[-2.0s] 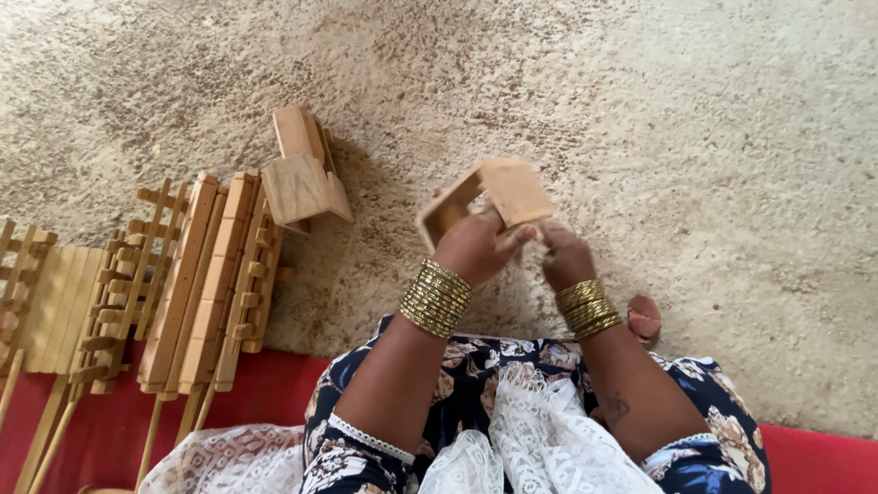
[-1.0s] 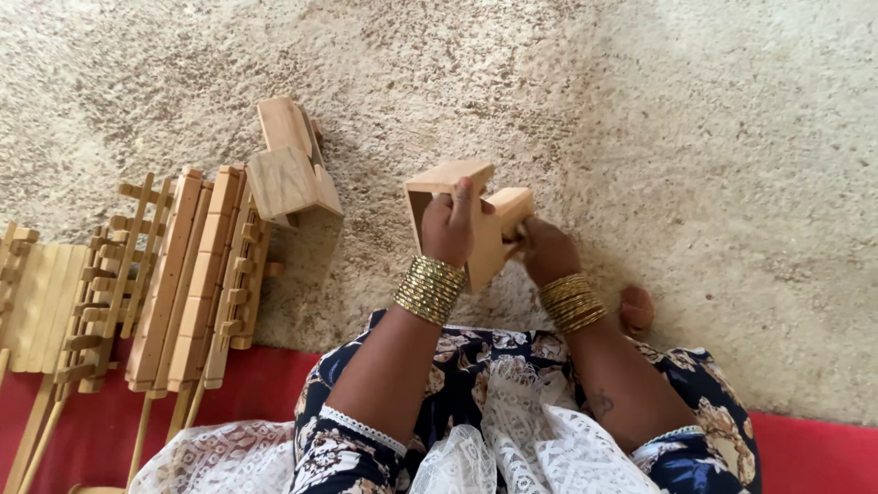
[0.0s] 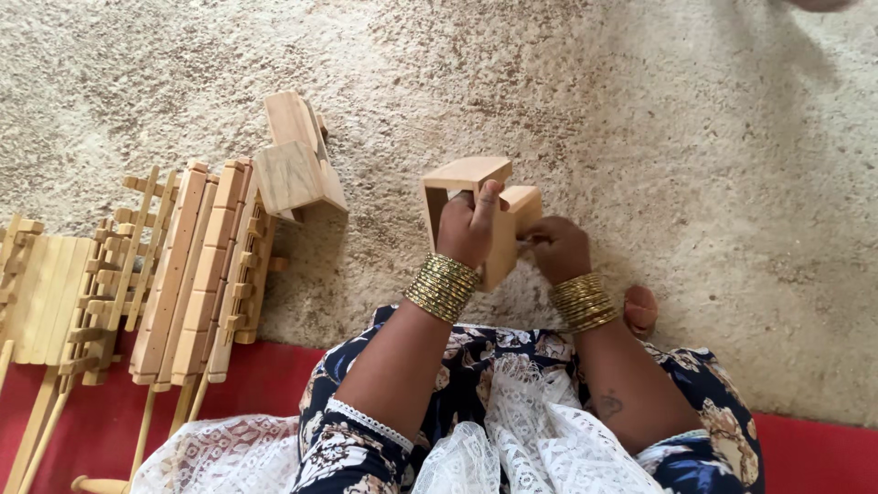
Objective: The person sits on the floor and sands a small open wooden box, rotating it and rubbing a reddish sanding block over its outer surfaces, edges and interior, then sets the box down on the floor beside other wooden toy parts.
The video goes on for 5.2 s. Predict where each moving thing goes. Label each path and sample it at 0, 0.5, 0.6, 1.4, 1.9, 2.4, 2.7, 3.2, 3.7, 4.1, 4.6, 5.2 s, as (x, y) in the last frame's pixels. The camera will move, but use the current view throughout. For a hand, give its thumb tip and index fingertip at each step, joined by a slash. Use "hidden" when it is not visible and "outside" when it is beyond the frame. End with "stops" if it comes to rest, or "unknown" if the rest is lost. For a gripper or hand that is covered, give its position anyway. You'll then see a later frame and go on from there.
reddish sanding piece with pale backing: hidden (467, 246) hidden hidden hidden hidden hidden hidden hidden hidden hidden (491, 223)
left hand: (492, 184)/(500, 198) (442, 165)/(474, 173) (443, 167)/(475, 167) (466, 177)/(493, 176) (455, 180)/(484, 174) (454, 180)/(482, 173) (473, 182)/(501, 182) (474, 186)/(498, 180) (456, 179)/(485, 172) (450, 175)/(491, 180) (440, 172)/(476, 173) (446, 172)/(480, 171)
right hand: (540, 226)/(529, 224) (487, 274)/(469, 258) (494, 256)/(482, 241) (493, 250)/(489, 221) (487, 250)/(481, 229) (488, 251)/(487, 236) (491, 236)/(494, 209) (513, 240)/(508, 208) (506, 242)/(500, 214) (504, 237)/(499, 215) (492, 252)/(486, 222) (495, 249)/(489, 229)

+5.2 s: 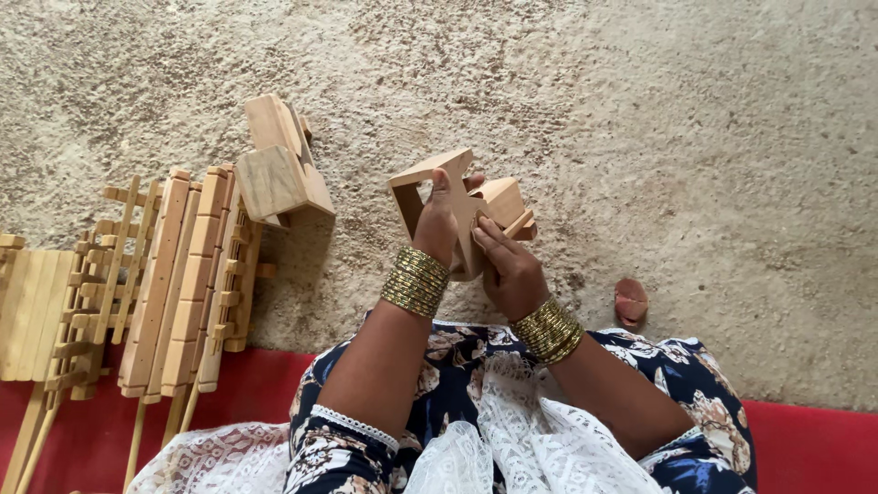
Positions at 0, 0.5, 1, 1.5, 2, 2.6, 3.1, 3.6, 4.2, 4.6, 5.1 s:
open wooden box-shaped toy truck body: (460, 207) (461, 209) (454, 211) (450, 214) (447, 218) stops
reddish sanding piece with pale backing: (480, 221) (471, 236) (491, 225) (488, 220) hidden hidden (518, 220) (501, 217) hidden hidden hidden
left hand: (433, 171)/(467, 168) (456, 175)/(490, 192) (434, 177)/(453, 177) (419, 177)/(442, 177) (404, 181)/(424, 185) (455, 186)/(462, 199) (466, 186)/(470, 188) (461, 198)/(467, 198) stops
right hand: (486, 246)/(479, 227) (481, 257)/(474, 241) (502, 248)/(493, 231) (498, 247)/(487, 227) (506, 231)/(501, 218) (498, 222)/(496, 215) (525, 214)/(518, 199) (503, 236)/(492, 199) (511, 220)/(506, 207) (506, 226)/(498, 200) (504, 228)/(493, 197)

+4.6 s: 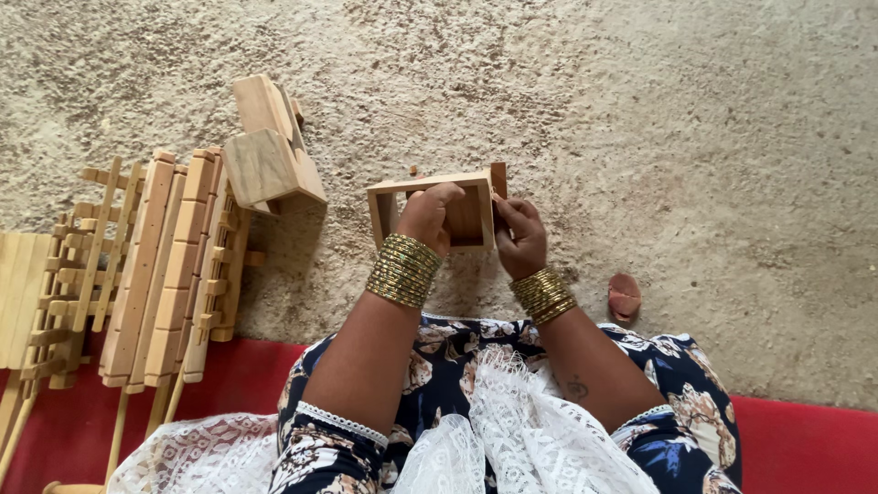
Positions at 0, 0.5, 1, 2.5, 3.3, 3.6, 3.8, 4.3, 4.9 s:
left hand: (456, 188)/(463, 189) (456, 188)/(464, 188) (441, 183)/(447, 184) (427, 182)/(430, 185) (428, 183)/(428, 186) (433, 188)/(432, 183) (427, 179)/(428, 182) (431, 181)/(434, 185) (427, 187)/(426, 184)
right hand: (500, 218)/(494, 191) (499, 220)/(489, 188) (489, 231)/(478, 202) (475, 225)/(464, 204) (486, 221)/(478, 192) (488, 226)/(481, 198) (481, 229)/(476, 195) (476, 227)/(467, 201) (485, 222)/(479, 187)

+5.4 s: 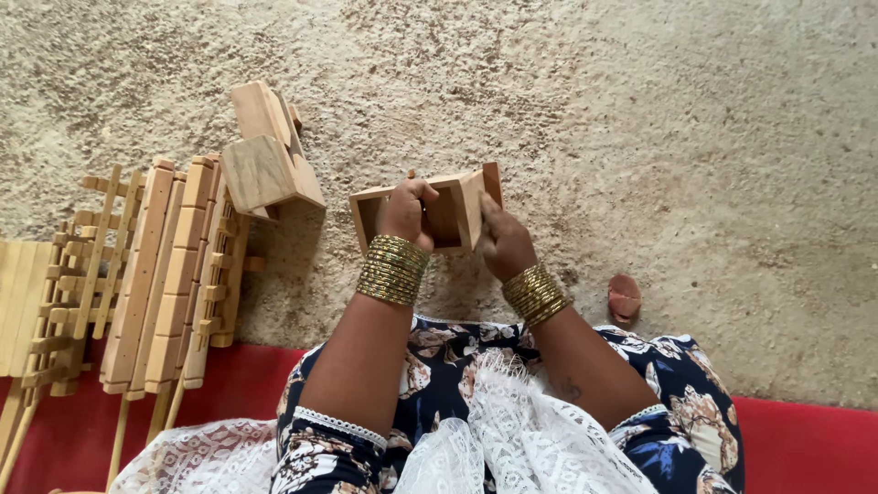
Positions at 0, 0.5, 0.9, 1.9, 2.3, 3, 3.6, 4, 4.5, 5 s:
reddish sanding piece with pale backing: (469, 210) (453, 212) (440, 212) (478, 215) (480, 200) (503, 191) (457, 214) (475, 214) stops
left hand: (432, 187)/(431, 187) (422, 185)/(421, 187) (413, 183)/(423, 178) (416, 182)/(419, 176) (427, 185)/(430, 183) (431, 185)/(431, 184) (413, 193)/(406, 191) (402, 187)/(399, 187) (404, 185)/(399, 187) (411, 166)/(419, 168)
right hand: (487, 220)/(480, 190) (490, 226)/(478, 193) (458, 236)/(445, 217) (478, 215)/(475, 192) (486, 214)/(479, 195) (505, 196)/(505, 182) (466, 224)/(458, 203) (477, 217)/(465, 194) (485, 224)/(471, 197) (496, 211)/(488, 189)

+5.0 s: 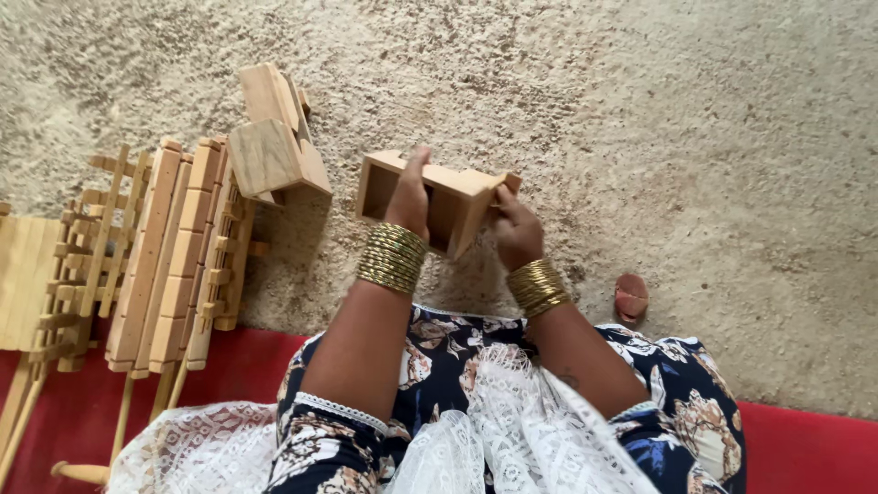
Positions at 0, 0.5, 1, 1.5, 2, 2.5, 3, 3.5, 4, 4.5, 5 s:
open wooden box-shaped toy truck body: (434, 200) (449, 183) (451, 187) (459, 203) (463, 217) (467, 237) (466, 232) (466, 187) (460, 185) (457, 186) (474, 183)
reddish sanding piece with pale backing: (489, 208) (490, 207) (494, 219) (543, 212) (538, 212) hidden hidden hidden hidden (492, 201) hidden
left hand: (420, 155)/(427, 157) (445, 153)/(467, 159) (455, 170)/(426, 147) (455, 208)/(445, 202) (467, 205)/(459, 173) (444, 223)/(459, 211) (467, 213)/(457, 203) (459, 220)/(463, 199) (450, 214)/(430, 196) (455, 211)/(434, 200) (481, 235)/(460, 218)
right hand: (504, 204)/(497, 181) (492, 220)/(479, 202) (502, 221)/(491, 198) (557, 213)/(547, 207) (534, 219)/(529, 219) (512, 252)/(499, 246) (507, 241)/(493, 238) (530, 219)/(516, 197) (554, 206)/(539, 190) (516, 222)/(503, 206) (501, 212)/(491, 205)

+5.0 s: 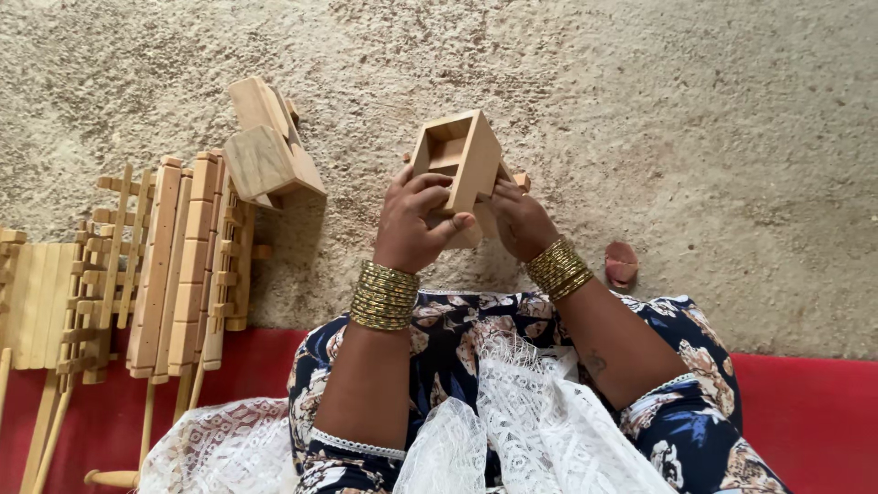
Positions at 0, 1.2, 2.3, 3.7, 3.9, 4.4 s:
open wooden box-shaped toy truck body: (461, 172) (494, 185) (522, 176) (534, 174) (541, 163) (500, 145)
reddish sanding piece with pale backing: hidden (518, 162) (553, 172) (508, 182) (515, 168) (532, 134)
left hand: (472, 220)/(451, 207) (512, 249)/(502, 227) (521, 240)/(489, 167) (520, 232)/(490, 152) (527, 237)/(505, 171) (515, 200)/(477, 148)
right hand: (491, 199)/(480, 193) (532, 177)/(519, 173) (561, 165)/(547, 172) (504, 207)/(495, 187) (513, 188)/(508, 167) (535, 163)/(528, 147)

